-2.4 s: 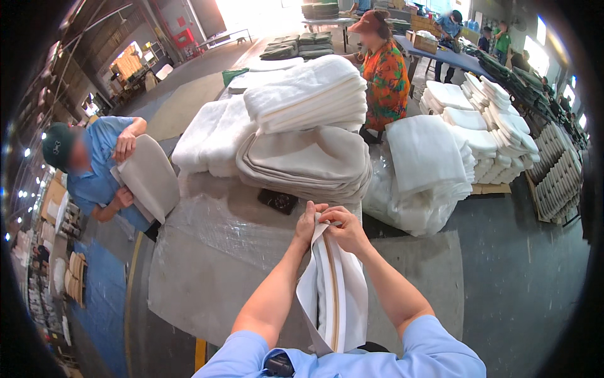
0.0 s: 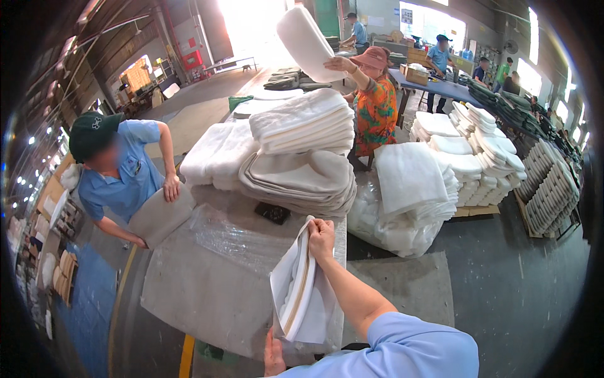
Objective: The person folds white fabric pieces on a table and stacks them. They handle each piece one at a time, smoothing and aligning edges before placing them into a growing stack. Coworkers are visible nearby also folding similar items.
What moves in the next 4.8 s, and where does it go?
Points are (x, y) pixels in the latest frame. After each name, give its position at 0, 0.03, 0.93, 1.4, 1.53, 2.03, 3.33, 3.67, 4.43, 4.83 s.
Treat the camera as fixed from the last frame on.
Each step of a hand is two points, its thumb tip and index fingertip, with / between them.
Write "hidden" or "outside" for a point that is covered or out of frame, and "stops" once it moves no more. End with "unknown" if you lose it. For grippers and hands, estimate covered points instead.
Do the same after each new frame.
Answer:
grey fabric-covered chair cushion: (300, 283) (300, 284) (307, 293) (326, 302) (330, 303) (299, 315) (321, 336) (323, 337) (316, 330) (316, 327)
left hand: (274, 339)/(273, 326) (274, 339)/(273, 326) (241, 324)/(257, 309) (265, 331)/(277, 327) (275, 331)/(287, 328) (219, 330)/(236, 329) (301, 323)/(288, 328) (296, 317)/(292, 326) (282, 329)/(275, 332) (278, 322)/(274, 326)
right hand: (309, 220)/(308, 222) (309, 220)/(309, 222) (348, 229)/(350, 231) (379, 219)/(367, 226) (371, 229)/(358, 237) (365, 254)/(353, 266) (337, 295)/(339, 293) (327, 287)/(328, 289) (341, 287)/(344, 277) (360, 290)/(360, 294)

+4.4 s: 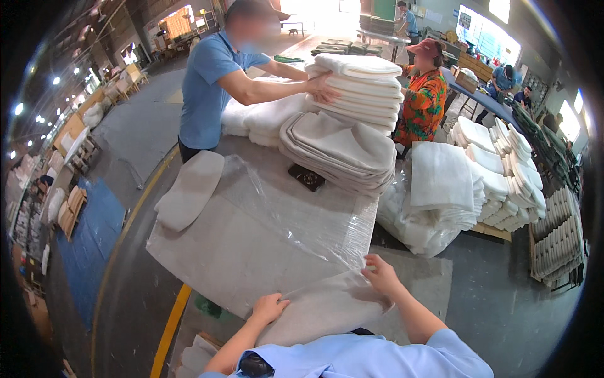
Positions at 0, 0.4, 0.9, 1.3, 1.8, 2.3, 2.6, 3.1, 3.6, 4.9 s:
grey fabric-covered chair cushion: (326, 308) (326, 305) (325, 311) (323, 307) (331, 305) (339, 303) (336, 270) (344, 246) (315, 297) (323, 307)
left hand: (291, 300)/(283, 301) (288, 292)/(283, 295) (289, 291)/(284, 296) (288, 290)/(282, 294) (303, 293)/(289, 297) (317, 286)/(308, 291) (294, 244)/(293, 252) (288, 255)/(297, 254) (289, 289)/(284, 294) (289, 278)/(285, 280)
right hand: (362, 270)/(365, 261) (379, 277)/(376, 281) (385, 277)/(381, 282) (375, 280)/(373, 284) (378, 282)/(377, 285) (393, 280)/(392, 280) (370, 285)/(378, 271) (355, 294)/(375, 270) (325, 320)/(307, 307) (327, 286)/(327, 278)

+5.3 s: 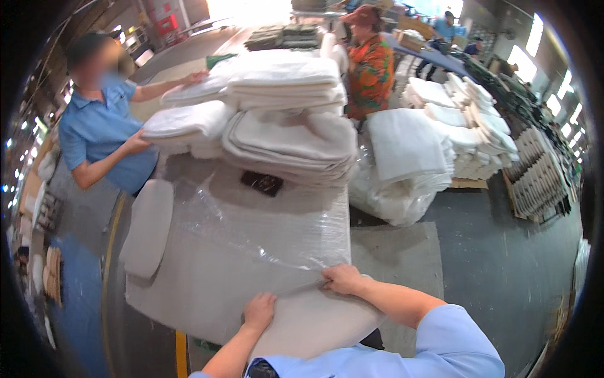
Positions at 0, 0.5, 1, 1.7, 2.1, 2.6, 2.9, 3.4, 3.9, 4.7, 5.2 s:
grey fabric-covered chair cushion: (316, 321) (320, 320) (319, 321) (320, 321) (327, 322) (321, 319) (315, 314) (311, 309) (315, 311) (323, 319) (323, 318)
left hand: (274, 297)/(270, 299) (258, 327)/(240, 314) (277, 341)/(242, 334) (269, 328)/(252, 342) (263, 327)/(253, 341) (254, 319)/(250, 331) (253, 312)/(247, 322) (250, 308)/(244, 316) (248, 310)/(244, 320) (249, 319)/(249, 329) (249, 314)/(249, 323)
right hand: (323, 289)/(327, 280) (356, 276)/(370, 247) (352, 305)/(379, 286) (348, 292)/(373, 290) (346, 287)/(365, 290) (342, 281)/(356, 282) (338, 277)/(353, 274) (337, 274)/(350, 271) (339, 275)/(352, 275) (344, 281)/(354, 287) (343, 281)/(353, 286)

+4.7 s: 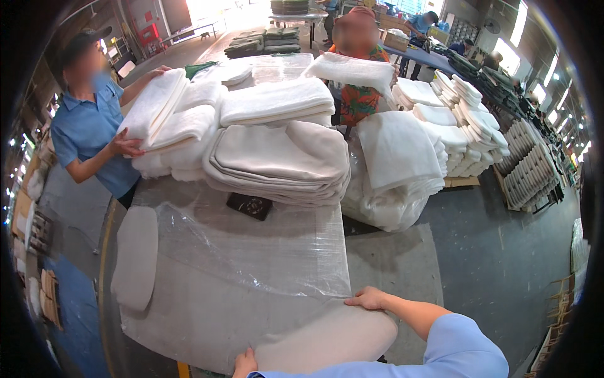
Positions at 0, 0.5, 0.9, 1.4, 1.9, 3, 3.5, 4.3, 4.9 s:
grey fabric-covered chair cushion: (326, 340) (325, 338) (338, 323) (329, 327) (325, 330) (322, 335) stops
left hand: (249, 345)/(250, 354) (249, 340)/(249, 347) (252, 326)/(251, 334) (251, 327)/(249, 335) (250, 332)/(249, 340) (252, 341)/(247, 346) (248, 341)/(245, 349) stops

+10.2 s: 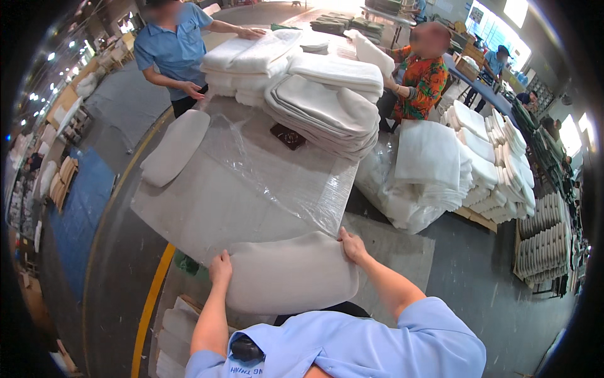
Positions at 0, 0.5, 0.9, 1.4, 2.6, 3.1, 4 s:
grey fabric-covered chair cushion: (291, 274) (288, 271) (282, 272) (291, 264) outside (274, 377) outside
left hand: (226, 247)/(226, 255) (218, 287)/(220, 287) (271, 336)/(276, 339) (275, 357)/(283, 357) outside outside outside
right hand: (341, 227)/(341, 239) (338, 264)/(338, 261) (333, 265)/(329, 264) (342, 258)/(335, 253) outside (285, 362)/(283, 355) (229, 356)/(228, 340)

